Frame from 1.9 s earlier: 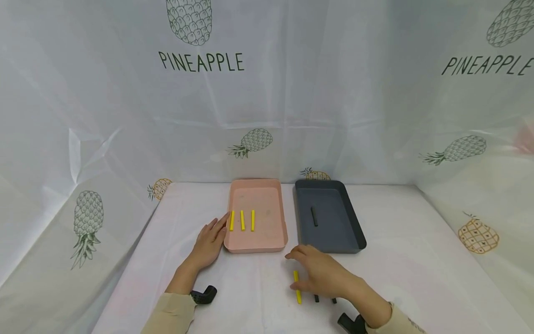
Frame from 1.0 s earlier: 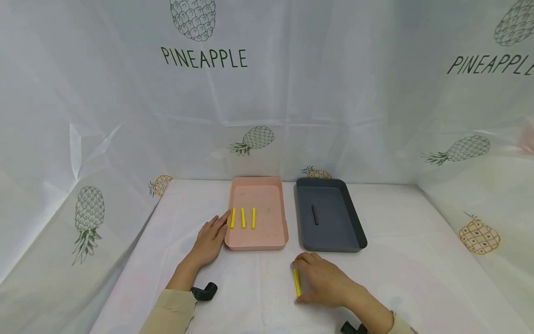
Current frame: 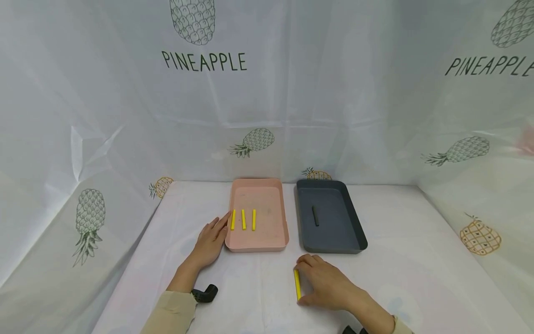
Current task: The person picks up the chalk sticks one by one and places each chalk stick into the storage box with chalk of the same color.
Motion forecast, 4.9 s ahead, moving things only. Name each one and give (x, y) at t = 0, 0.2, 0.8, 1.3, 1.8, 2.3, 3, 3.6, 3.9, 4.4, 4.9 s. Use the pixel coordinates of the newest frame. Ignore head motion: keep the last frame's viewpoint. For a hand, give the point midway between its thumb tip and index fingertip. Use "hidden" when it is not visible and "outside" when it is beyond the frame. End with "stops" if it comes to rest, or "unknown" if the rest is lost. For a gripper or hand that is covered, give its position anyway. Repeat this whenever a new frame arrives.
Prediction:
yellow chalk stick: (297, 285) (297, 284) (295, 278) (291, 271) (288, 264) (284, 251) (277, 237) (273, 228) (270, 226) (267, 221) (265, 219)
right hand: (298, 293) (298, 292) (296, 286) (293, 276) (289, 268) (285, 257) (277, 241) (273, 232) (271, 229) (267, 224) (265, 222)

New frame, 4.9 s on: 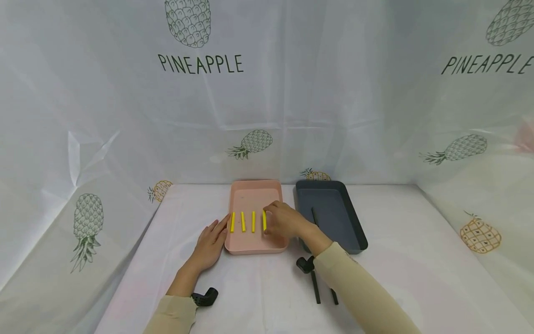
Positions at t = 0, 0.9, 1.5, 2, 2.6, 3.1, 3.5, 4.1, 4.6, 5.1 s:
right hand: (264, 224) (263, 223) (263, 225) (263, 225) (263, 225) (264, 225) (266, 225) (268, 228) (276, 230) (284, 233)

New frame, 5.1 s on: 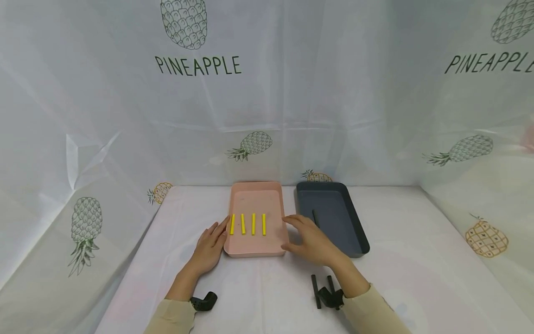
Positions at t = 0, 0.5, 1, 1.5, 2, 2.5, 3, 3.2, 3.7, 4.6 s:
right hand: (283, 236) (293, 232) (305, 227) (322, 218) (336, 214) (346, 213) (353, 213) (358, 214) (360, 219) (355, 225)

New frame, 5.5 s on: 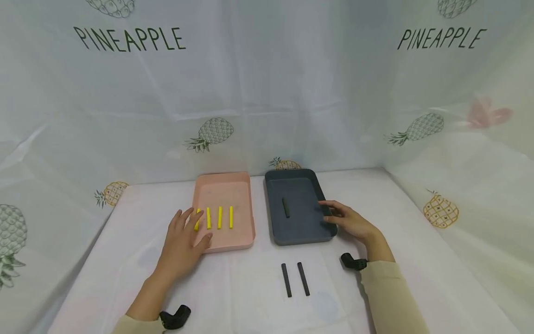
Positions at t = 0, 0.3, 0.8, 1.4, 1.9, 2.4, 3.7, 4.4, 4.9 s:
black chalk stick: (286, 280) (286, 280) (286, 280) (286, 280) (285, 280) (284, 279) (287, 264) (290, 241) (295, 228)
left hand: (207, 226) (239, 236) (275, 263) (287, 283) (287, 286) (286, 284) (288, 268) (293, 246) (298, 232)

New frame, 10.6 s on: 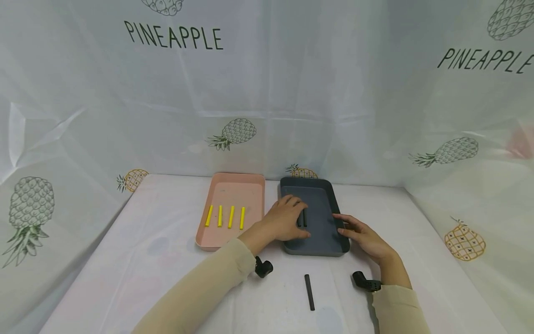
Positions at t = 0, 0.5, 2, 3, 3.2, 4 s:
left hand: (311, 222) (313, 229) (317, 266) (318, 286) (318, 290) (313, 297)

